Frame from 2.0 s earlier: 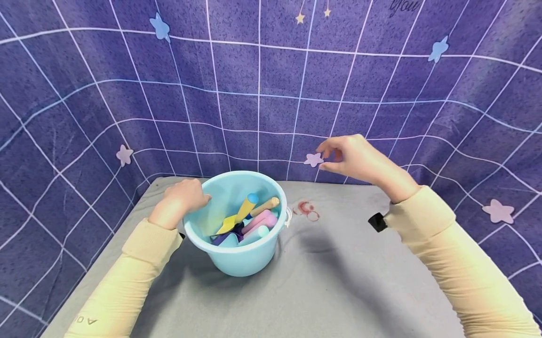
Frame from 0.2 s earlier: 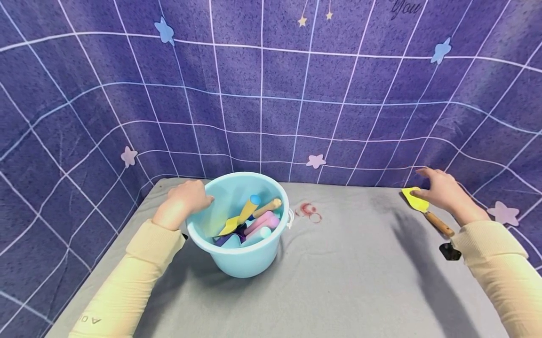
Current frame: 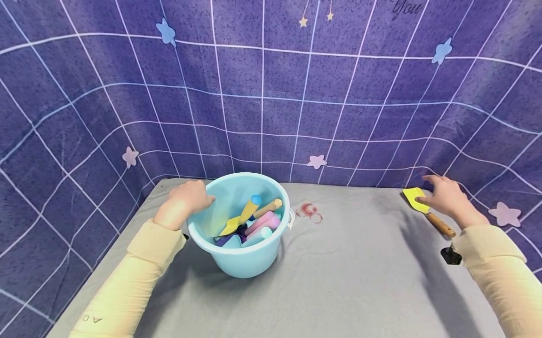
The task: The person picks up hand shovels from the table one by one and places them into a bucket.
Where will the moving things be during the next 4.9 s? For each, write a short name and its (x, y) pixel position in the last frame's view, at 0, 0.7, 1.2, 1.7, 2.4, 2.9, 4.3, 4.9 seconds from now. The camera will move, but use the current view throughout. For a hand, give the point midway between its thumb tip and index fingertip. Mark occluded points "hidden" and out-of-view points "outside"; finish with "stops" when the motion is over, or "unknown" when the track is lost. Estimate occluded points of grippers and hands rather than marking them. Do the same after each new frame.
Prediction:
yellow shovel with wooden handle: (427, 213) (427, 213) (427, 213) (425, 213) (426, 214) (426, 213) (429, 203) (425, 192)
right hand: (415, 188) (415, 210) (417, 221) (424, 221) (436, 229) (434, 228) (430, 211) (427, 198)

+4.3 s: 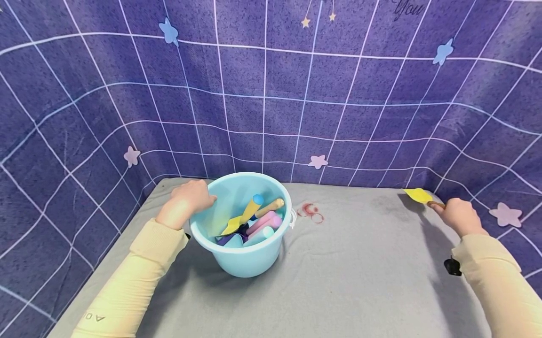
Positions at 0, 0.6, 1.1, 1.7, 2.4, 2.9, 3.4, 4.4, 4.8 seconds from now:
yellow shovel with wooden handle: (431, 203) (426, 191) (420, 178) (407, 164) (378, 157) (360, 156) (333, 158) (276, 195) (260, 206)
right hand: (431, 211) (429, 198) (425, 184) (418, 170) (396, 162) (376, 161) (350, 162) (292, 194) (278, 203)

